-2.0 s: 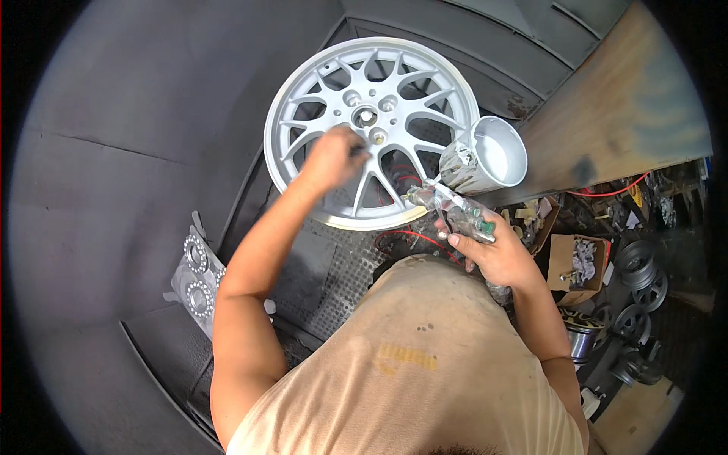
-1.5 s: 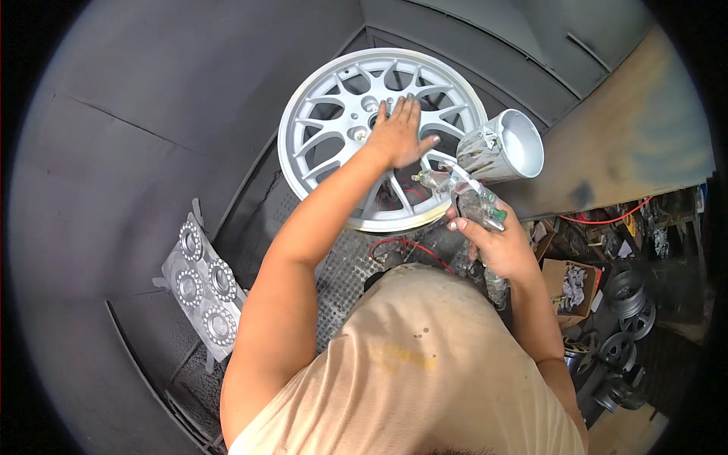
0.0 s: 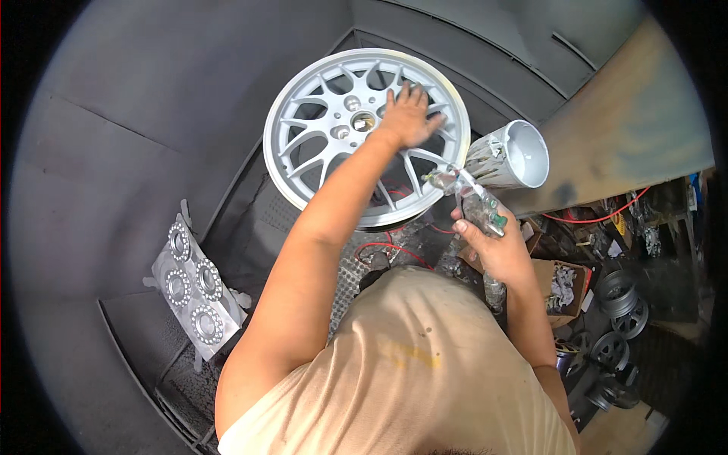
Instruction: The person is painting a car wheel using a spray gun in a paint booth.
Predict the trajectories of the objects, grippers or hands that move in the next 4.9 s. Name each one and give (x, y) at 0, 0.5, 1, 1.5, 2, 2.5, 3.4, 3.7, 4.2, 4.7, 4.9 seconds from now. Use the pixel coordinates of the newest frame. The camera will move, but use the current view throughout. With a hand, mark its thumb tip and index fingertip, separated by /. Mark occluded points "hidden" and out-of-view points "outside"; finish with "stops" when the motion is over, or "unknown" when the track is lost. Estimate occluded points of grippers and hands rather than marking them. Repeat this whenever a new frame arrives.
silver alloy car wheel: (365, 130) (348, 137) (355, 137) (371, 134) (377, 134) (362, 143) (364, 142) (359, 138) (353, 132) (363, 137) (359, 134)
spray gun with paint cup: (478, 187) (481, 229) (505, 246) (509, 234) (499, 243) (516, 237) (519, 224) (475, 256) (512, 255) (482, 271) (477, 273)
left hand: (443, 120)/(425, 90) (370, 221)/(383, 195) (287, 211)/(296, 188) (382, 234)/(385, 207) (374, 238)/(378, 209) (355, 236)/(354, 214) (361, 237)/(363, 217) (320, 232)/(324, 216) (284, 212)/(286, 204) (337, 237)/(342, 216) (300, 229)/(308, 212)
right hand: (459, 224)/(459, 204) (468, 253)/(467, 241) (493, 270)/(495, 260) (498, 258)/(501, 240) (489, 268)/(491, 250) (503, 260)/(503, 243) (495, 244)/(504, 224) (457, 287)/(458, 267) (495, 282)/(500, 259) (473, 303)/(467, 284) (469, 300)/(469, 280)

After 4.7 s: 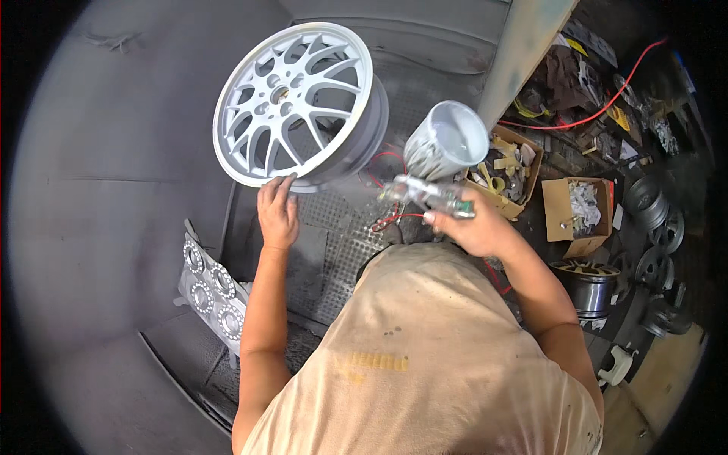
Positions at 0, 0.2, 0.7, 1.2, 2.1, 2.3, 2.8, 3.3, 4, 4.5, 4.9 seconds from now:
silver alloy car wheel: (293, 104) (295, 104) (296, 107) (293, 109) (289, 114) (286, 114) (285, 114) (286, 111) (286, 111) (281, 110) (280, 109)
spray gun with paint cup: (432, 182) (431, 187) (460, 166) (457, 169) (471, 177) (455, 188) (487, 139) (455, 195) (385, 132) (232, 67) (280, 1)
left hand: (294, 197)/(292, 177) (264, 201)/(267, 184) (303, 198)/(300, 179) (240, 202)/(244, 191) (246, 213)/(249, 199) (228, 202)/(230, 192) (283, 205)/(274, 189) (407, 278)/(413, 265) (363, 236)/(367, 238) (258, 178)/(278, 175) (257, 171)/(267, 167)
right hand: (429, 220)/(423, 202) (428, 218)/(427, 198) (447, 194)/(452, 172) (445, 202)/(449, 180) (455, 207)/(459, 182) (448, 221)/(452, 199) (477, 172)/(482, 149) (461, 233)/(449, 222) (393, 178)/(384, 165) (240, 99)/(251, 97) (282, 23)/(293, 21)

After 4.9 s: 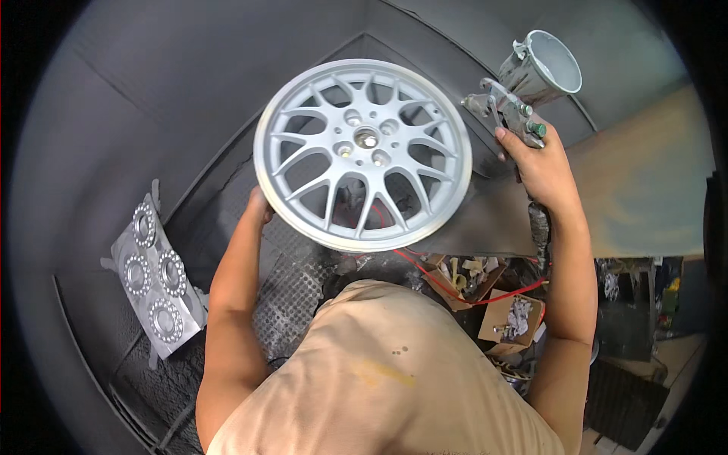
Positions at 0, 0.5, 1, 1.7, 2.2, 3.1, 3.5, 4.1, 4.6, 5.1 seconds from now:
spray gun with paint cup: (513, 102) (539, 193) (536, 175) (534, 170) (513, 134) (565, 169) (540, 244) (553, 238) (544, 248) (523, 225)
left hand: (270, 177)/(281, 178) (313, 235)/(324, 229) (355, 258)/(363, 254) (367, 256)/(370, 249) (348, 253)/(354, 248) (310, 230)/(319, 225) (382, 271)/(386, 262) (367, 244)/(376, 243) (376, 257)/(379, 247) (369, 261)/(372, 252)
right hand: (500, 127)/(499, 126) (532, 227)/(536, 221) (526, 224)/(521, 194) (526, 223)/(520, 197) (503, 177)/(499, 172) (549, 200)/(549, 198) (531, 277)/(530, 271) (540, 262)/(538, 262) (535, 275)/(532, 271) (517, 258)/(518, 252)

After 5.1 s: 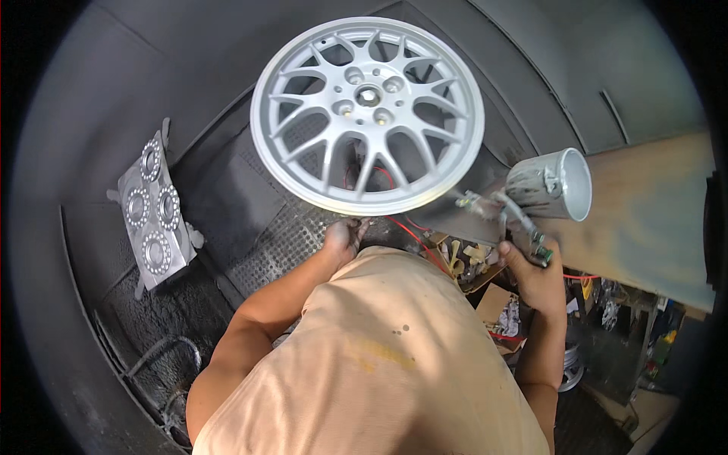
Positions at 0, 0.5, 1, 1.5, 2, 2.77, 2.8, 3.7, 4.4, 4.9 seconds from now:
spray gun with paint cup: (516, 212) (390, 125) (492, 86) (479, 253) (452, 281) (457, 280) (457, 279) (566, 207) (551, 215) (545, 224)
left hand: (355, 222)/(360, 214) (341, 219)/(347, 212) (350, 220)/(358, 224) (449, 229)/(452, 229) (427, 263)/(421, 274) (426, 261)/(425, 262) (424, 259)/(423, 256) (335, 207)/(337, 200) (272, 150)/(282, 149) (304, 193)/(326, 193)
right hand: (501, 247)/(505, 242) (375, 169)/(375, 146) (461, 110)/(468, 103) (460, 267)/(458, 260) (435, 297)/(440, 285) (442, 298)/(445, 287) (444, 298)/(446, 287) (532, 238)/(533, 232) (513, 243)/(512, 245) (512, 254)/(509, 253)

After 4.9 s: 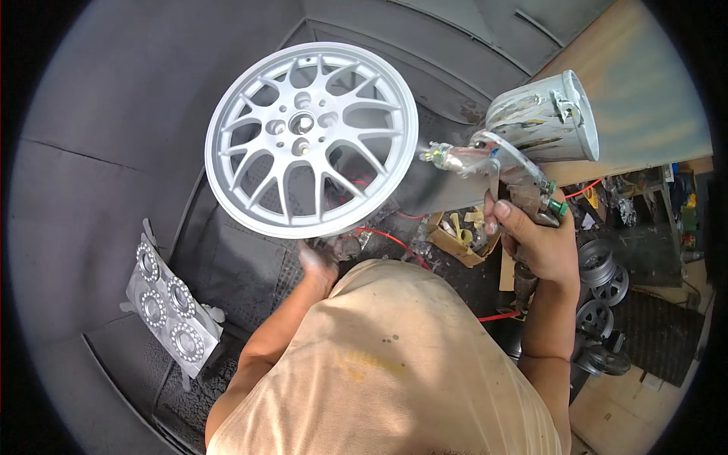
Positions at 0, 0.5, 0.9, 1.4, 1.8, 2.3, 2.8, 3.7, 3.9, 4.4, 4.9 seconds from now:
spray gun with paint cup: (512, 159) (519, 161) (541, 155) (508, 200) (557, 145) (511, 207) (535, 188) (526, 164) (464, 186) (344, 91) (459, 51)
left hand: (296, 231)/(316, 224) (232, 203)/(247, 191) (293, 231)/(318, 223) (264, 209)/(270, 205) (264, 204)/(269, 200) (297, 226)/(302, 224) (352, 234)/(352, 230) (339, 240)/(341, 234) (335, 238)/(336, 231) (329, 230)/(332, 225) (319, 221)/(329, 217)
right hand: (494, 200)/(493, 200) (502, 204)/(500, 191) (516, 191)/(517, 185) (492, 247)/(489, 227) (533, 176)/(533, 165) (504, 258)/(499, 232) (523, 226)/(522, 211) (512, 201)/(514, 197) (467, 227)/(468, 219) (337, 140)/(336, 129) (440, 83)/(441, 83)

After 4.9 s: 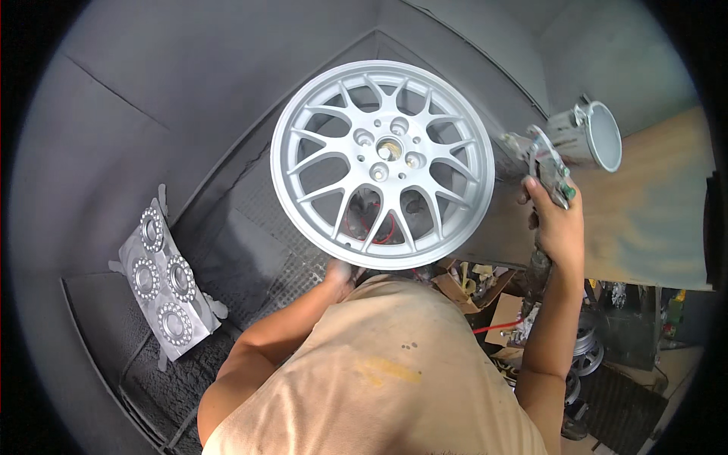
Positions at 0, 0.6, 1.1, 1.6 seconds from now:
spray gun with paint cup: (554, 156) (530, 232) (587, 222) (461, 312)
left hand: (350, 247)/(361, 245) (351, 258)/(359, 258) (381, 317)/(378, 308) (387, 382)/(379, 376)
right hand: (529, 180)/(527, 176) (512, 278)/(512, 266) (564, 244)/(562, 241) (471, 344)/(458, 325)

